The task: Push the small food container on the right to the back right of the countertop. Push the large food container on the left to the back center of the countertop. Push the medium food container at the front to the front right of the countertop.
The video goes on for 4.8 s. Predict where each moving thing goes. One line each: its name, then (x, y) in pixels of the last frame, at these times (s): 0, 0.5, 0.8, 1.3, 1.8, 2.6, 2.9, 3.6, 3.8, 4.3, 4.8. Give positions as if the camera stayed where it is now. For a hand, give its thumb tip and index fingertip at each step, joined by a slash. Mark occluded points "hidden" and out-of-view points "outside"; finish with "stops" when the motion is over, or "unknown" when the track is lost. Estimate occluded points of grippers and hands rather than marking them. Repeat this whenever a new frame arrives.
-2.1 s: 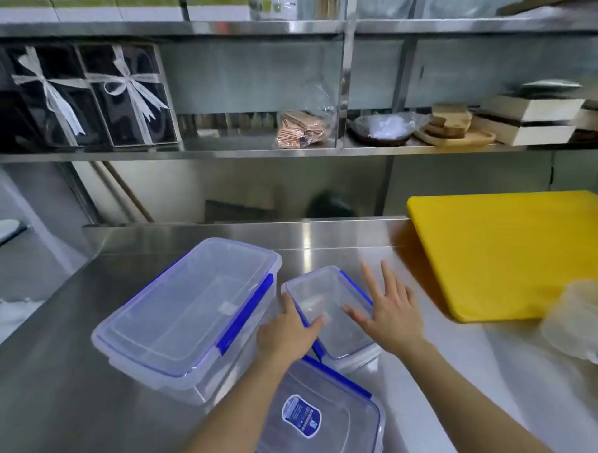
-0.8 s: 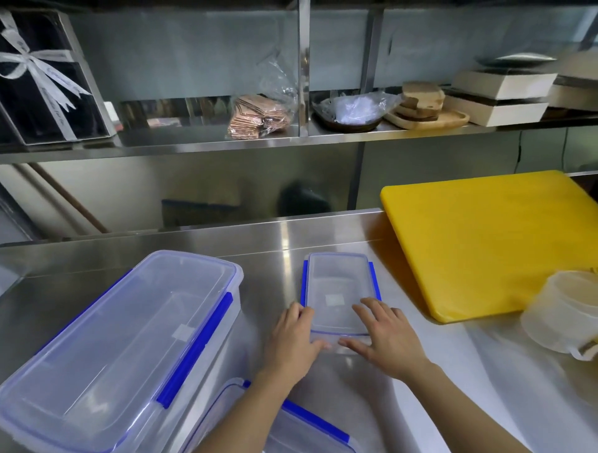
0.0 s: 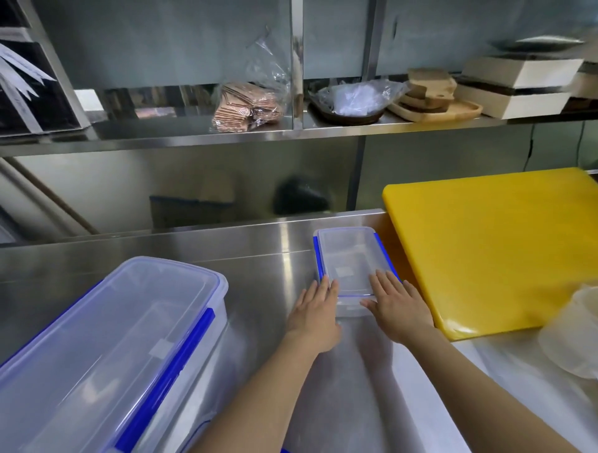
large clear container with blue clips: (107, 360) (107, 360) (119, 371) (144, 352) (190, 314) (204, 303) (197, 312) stops
medium clear container with blue label: (210, 444) (210, 444) (210, 444) (210, 444) (210, 444) (210, 444) (210, 444) outside outside outside (364, 435)
left hand: (339, 318)/(335, 274) (237, 278)/(232, 273) (66, 328)/(35, 310) (62, 377)/(16, 372) (157, 361)/(111, 328) (164, 343)/(123, 317) (160, 390)/(113, 357) outside outside outside (340, 451)/(313, 416)
right hand: (360, 296)/(371, 270) (288, 283)/(295, 276) (160, 340)/(198, 317) (167, 340)/(197, 315) (183, 359)/(213, 298) (214, 370)/(227, 301) (236, 395)/(250, 348) outside outside outside/(308, 430) (379, 424)/(401, 384)

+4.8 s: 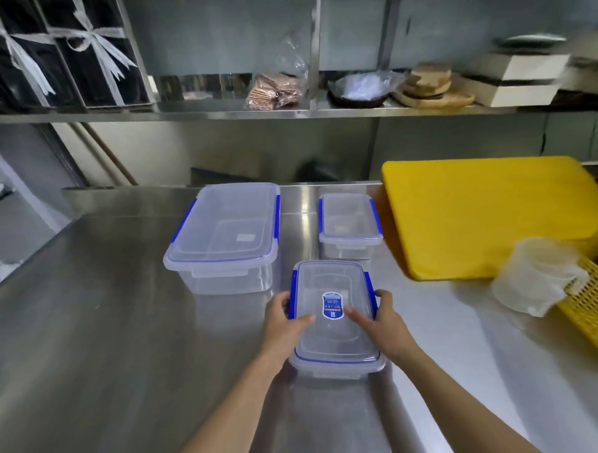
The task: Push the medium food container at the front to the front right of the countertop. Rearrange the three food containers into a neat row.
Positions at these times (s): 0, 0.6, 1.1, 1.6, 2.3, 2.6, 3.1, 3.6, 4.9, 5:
large clear container with blue clips: (227, 234) (227, 234) (225, 230) (161, 232) (151, 235) stops
medium clear container with blue label: (334, 315) (334, 310) (334, 310) (334, 310) (334, 310) (334, 310) (326, 308) (267, 273) (267, 219) (267, 219)
left hand: (314, 318)/(299, 296) (207, 248)/(172, 237) (182, 245)/(180, 242) (113, 254)/(111, 245) (171, 230)/(142, 204) (310, 293)/(286, 254) (309, 308)/(291, 298) (252, 270)/(243, 267) (260, 246)/(255, 218) (251, 228)/(246, 211)
right hand: (343, 305)/(366, 291) (281, 251)/(298, 238) (241, 242)/(264, 237) (165, 244)/(196, 233) (203, 236)/(234, 226) (318, 268)/(347, 259) (342, 299)/(364, 294) (278, 274)/(298, 255) (269, 247)/(268, 221) (255, 239)/(258, 218)

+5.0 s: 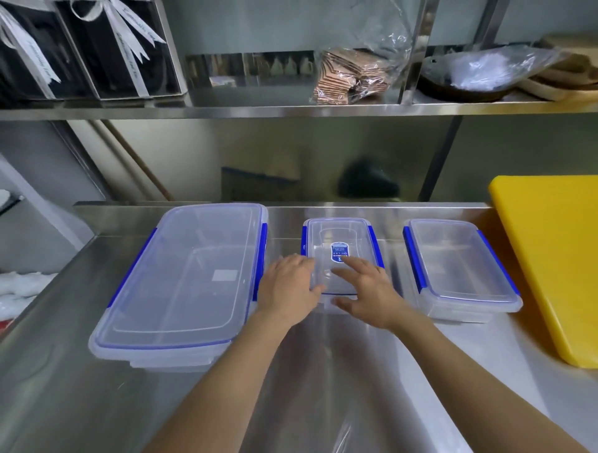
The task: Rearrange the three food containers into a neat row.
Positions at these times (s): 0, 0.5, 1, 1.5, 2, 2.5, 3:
large clear container with blue clips: (187, 282) (202, 283) (169, 282) (150, 284) stops
medium clear container with blue label: (341, 260) (341, 260) (341, 260) (337, 262) (326, 260) stops
left hand: (325, 280)/(314, 252) (165, 272)/(135, 259) (122, 277)/(94, 267) (305, 254)/(289, 231) (312, 277)/(300, 260) (309, 279)/(297, 264) (447, 297)/(415, 264)
right hand: (330, 295)/(331, 262) (211, 291)/(249, 261) (177, 285)/(209, 263) (353, 264)/(384, 253) (333, 274)/(363, 262) (395, 265)/(423, 250) (427, 290)/(463, 277)

